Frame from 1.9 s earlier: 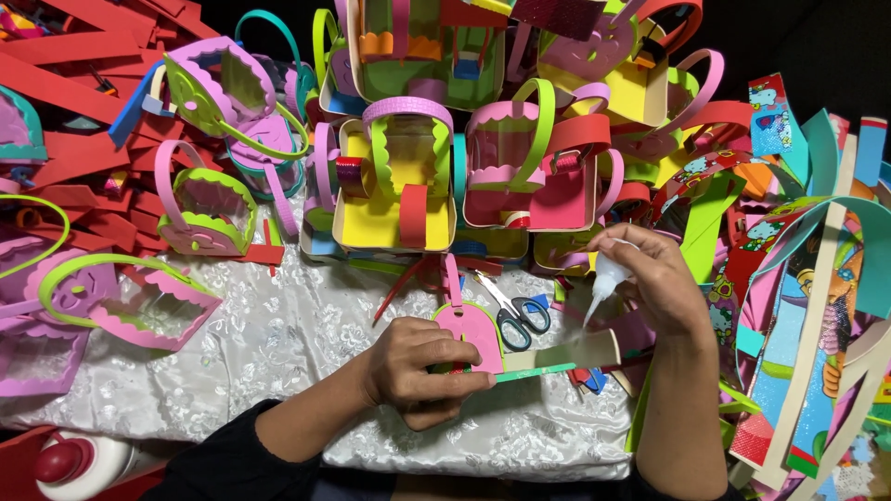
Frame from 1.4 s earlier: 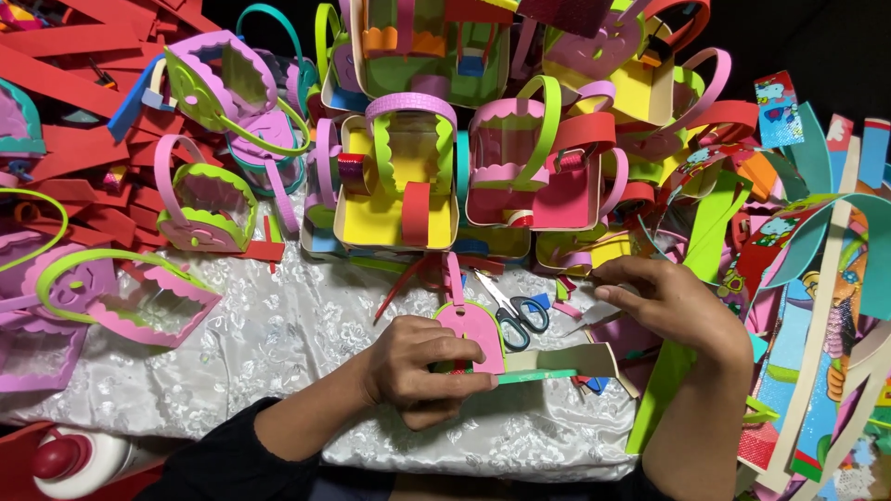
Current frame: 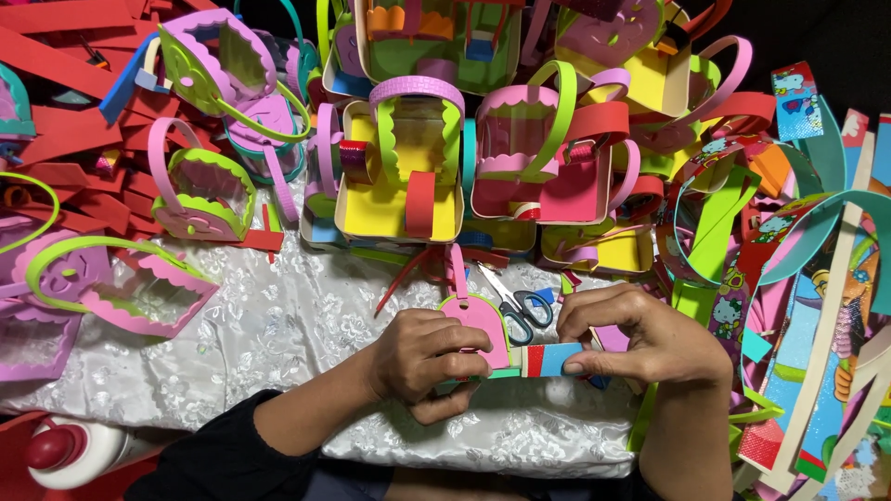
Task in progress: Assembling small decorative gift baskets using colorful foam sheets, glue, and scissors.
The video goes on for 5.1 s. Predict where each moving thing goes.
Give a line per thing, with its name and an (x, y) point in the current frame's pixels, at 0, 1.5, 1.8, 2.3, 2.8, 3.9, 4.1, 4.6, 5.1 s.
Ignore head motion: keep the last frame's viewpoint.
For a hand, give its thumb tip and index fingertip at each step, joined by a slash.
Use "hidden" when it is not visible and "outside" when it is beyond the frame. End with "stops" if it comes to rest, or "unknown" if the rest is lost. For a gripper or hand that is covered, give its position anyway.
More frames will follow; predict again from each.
foam basket with green tray: (494, 345) (492, 343) (492, 344) (491, 345) (491, 346) (492, 377) (462, 381) (460, 393) (435, 376)
red foam strip with attachment: (432, 257) (432, 257) (432, 257) (432, 257) (432, 257) (432, 257) (432, 257) (422, 296) (433, 283)
left hand: (470, 377)/(482, 370) (469, 380)/(484, 369) (472, 378)/(484, 367) (470, 379)/(485, 369) (472, 380)/(484, 374) (358, 357)/(410, 272) (365, 343)/(413, 259) (398, 297)/(401, 266) (382, 267)/(382, 267)
right hand: (567, 369)/(562, 361) (524, 368)/(573, 356) (518, 368)/(571, 354) (514, 368)/(567, 352) (543, 366)/(526, 338) (587, 389)/(585, 381) (543, 414)/(530, 396) (499, 344)/(492, 311) (480, 315)/(490, 296)

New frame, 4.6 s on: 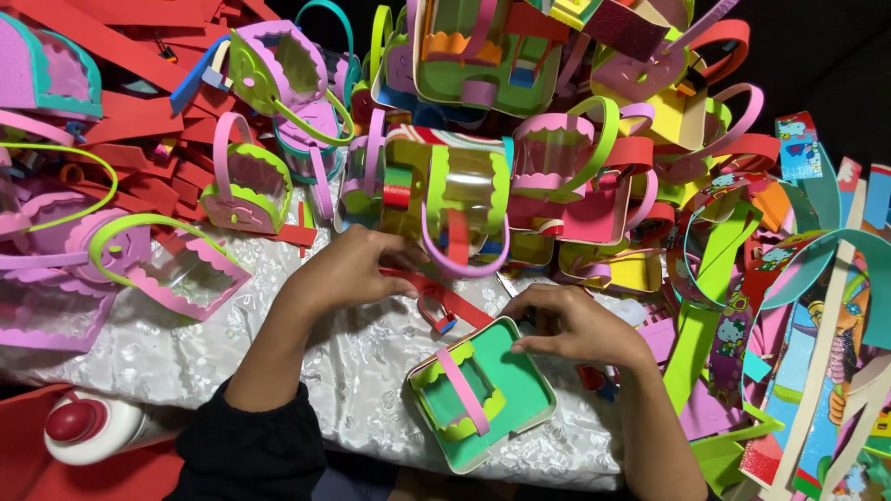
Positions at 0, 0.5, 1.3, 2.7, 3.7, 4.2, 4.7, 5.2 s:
foam basket with green tray: (477, 390) (454, 370) stops
foam basket with yellow tray: (445, 192) (445, 192) (443, 169) (441, 164) stops
foam basket with pink tray: (571, 182) (571, 182) (571, 182) (571, 182) (617, 298) (614, 282) (554, 211) (557, 199)
red foam strip with attachment: (440, 299) (452, 287) (429, 281) (414, 288) stops
left hand: (420, 297)/(424, 269) (406, 268)/(406, 269) (405, 214)/(413, 199) (409, 231)/(398, 186) (421, 250)/(404, 187) (420, 244)/(408, 186) (421, 243)/(410, 186) (414, 228)/(407, 183)
right hand: (513, 349)/(507, 317) (495, 321)/(505, 303) (482, 214)/(497, 139) (468, 154)/(502, 94) (612, 288)/(625, 253) (618, 255)/(633, 228) (585, 146)/(625, 134) (511, 244)/(538, 178)

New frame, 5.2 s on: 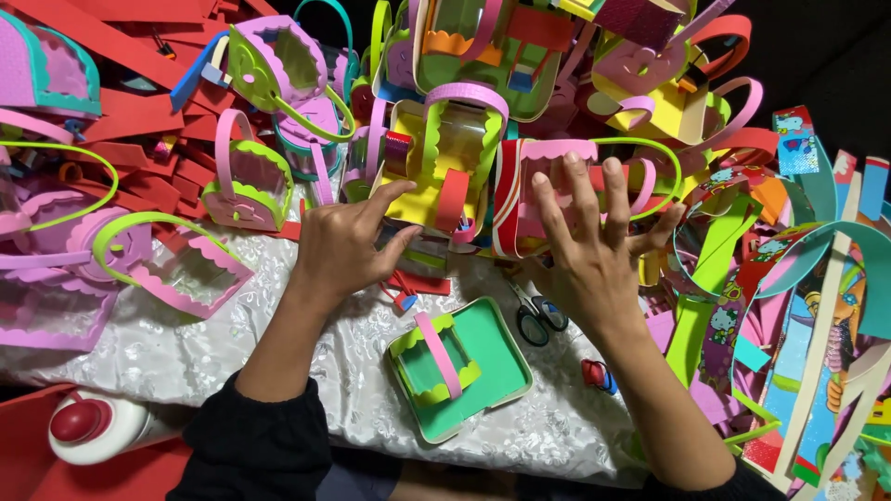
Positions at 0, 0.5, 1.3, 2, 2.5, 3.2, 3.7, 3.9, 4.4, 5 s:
small white glue bottle: (633, 307) (633, 307) (633, 307) hidden hidden (621, 307) (596, 301) (539, 290) (533, 287) (529, 288)
foam basket with pink tray: (560, 198) (580, 184) (571, 181) (576, 175) (576, 182) (572, 188) stops
red foam strip with attachment: (416, 287) (416, 287) (416, 287) (416, 287) (416, 287) (416, 287) (403, 317) (406, 315) hidden hidden
left hand: (416, 228)/(410, 184) (416, 227)/(410, 183) (411, 234)/(414, 190) (417, 231)/(414, 189) (422, 245)/(420, 195) (415, 239)/(412, 200) (404, 313)/(414, 282) (413, 350)/(443, 300) (435, 298)/(454, 301) (433, 304)/(453, 303)
right hand: (514, 243)/(540, 177) (543, 226)/(541, 179) (529, 236)/(505, 207) (529, 226)/(536, 207) (543, 245)/(563, 220) (602, 301)/(642, 305) (604, 281)/(590, 279) (544, 272)/(530, 271) (530, 273)/(522, 266) (519, 278)/(515, 268)

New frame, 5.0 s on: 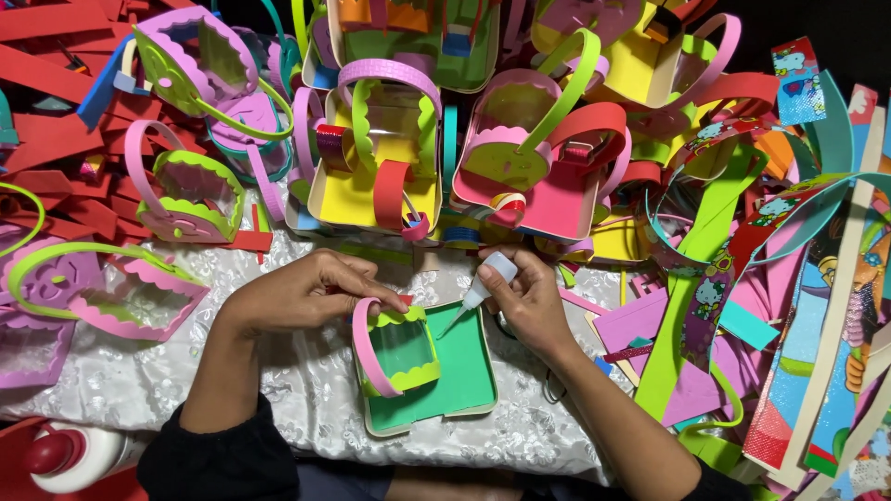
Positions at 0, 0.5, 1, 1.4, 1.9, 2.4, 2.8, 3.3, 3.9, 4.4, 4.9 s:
small white glue bottle: (489, 280) (484, 282) (482, 283) (483, 281) (486, 279) (511, 271) (510, 272) (508, 271) (515, 269) (567, 306) hidden
red foam strip with attachment: hidden hidden hidden hidden hidden hidden hidden hidden hidden (361, 266) (383, 267)
left hand: (380, 309)/(403, 305) (382, 309)/(406, 306) (384, 310)/(408, 306) (385, 312)/(409, 310) (384, 311)/(408, 309) (383, 310)/(407, 307) (383, 312)/(408, 308) (385, 312)/(407, 308) (385, 316)/(411, 300) (287, 286)/(331, 257) (297, 300)/(298, 301)
right hand: (483, 268)/(480, 256) (479, 271)/(478, 257) (476, 271)/(476, 256) (476, 270)/(477, 257) (480, 266)/(481, 255) (512, 261)/(508, 253) (516, 266)/(512, 258) (505, 262)/(505, 249) (514, 257)/(510, 261) (553, 295)/(546, 287) (532, 250)/(503, 266)

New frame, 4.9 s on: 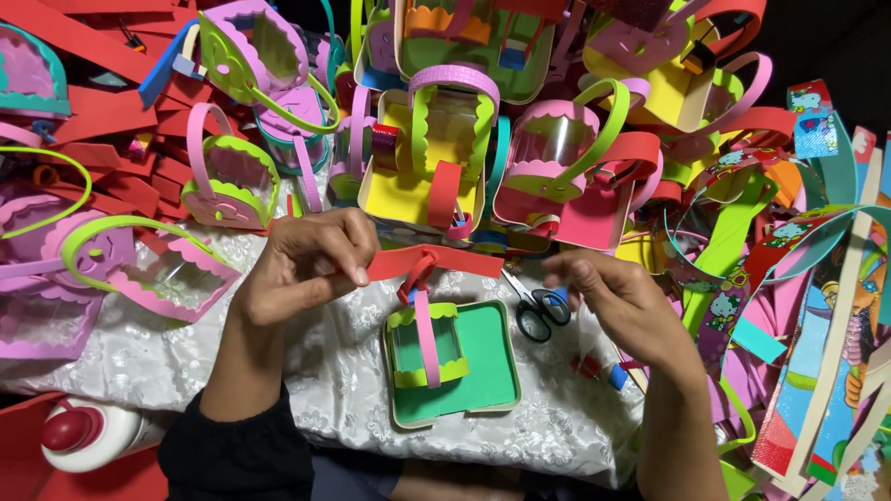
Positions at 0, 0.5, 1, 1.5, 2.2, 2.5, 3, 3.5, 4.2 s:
red foam strip with attachment: (430, 260) (446, 262) (532, 247) (542, 275) (503, 315) (502, 314) (499, 320) stops
left hand: (358, 285)/(362, 285) (404, 286)/(414, 308) (468, 251)/(478, 277) (477, 294)/(484, 287) (417, 263)/(425, 265) (410, 265)/(422, 265) (412, 266)/(421, 266) (413, 271)/(422, 268) (428, 298)/(439, 281)
right hand: (573, 254)/(539, 268) (478, 278)/(474, 260) (522, 268)/(519, 221) (508, 301)/(510, 264) (475, 345)/(475, 321) (472, 340)/(473, 319) stops

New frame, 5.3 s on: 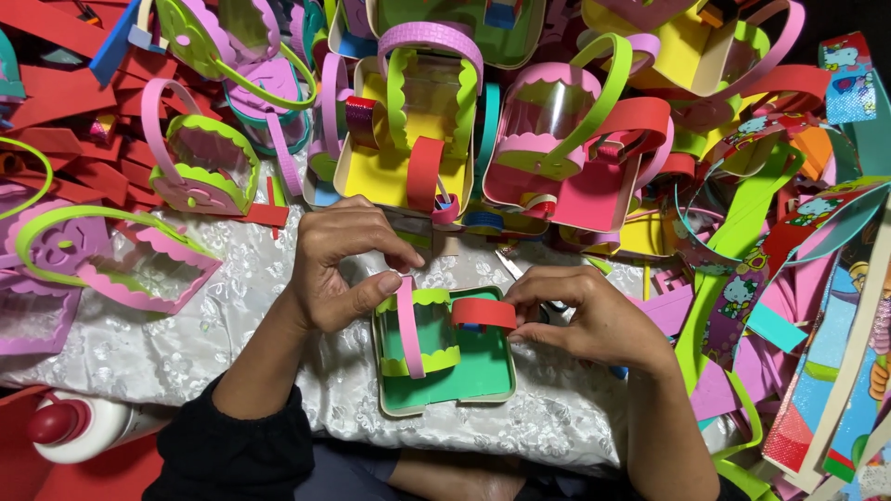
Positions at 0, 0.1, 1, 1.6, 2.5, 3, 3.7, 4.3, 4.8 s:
left hand: (399, 286)/(420, 268) (400, 287)/(421, 267) (398, 289)/(419, 271) (399, 290)/(421, 272) (401, 290)/(419, 272) (401, 290)/(419, 272) (395, 288)/(417, 271) (394, 287)/(416, 269) (397, 335)/(430, 290)
right hand: (509, 333)/(503, 317) (506, 331)/(500, 315) (499, 326)/(492, 305) (499, 326)/(491, 305) (496, 323)/(493, 305) (495, 324)/(490, 306) (506, 329)/(496, 297) (488, 327)/(473, 281) (626, 291)/(617, 289)

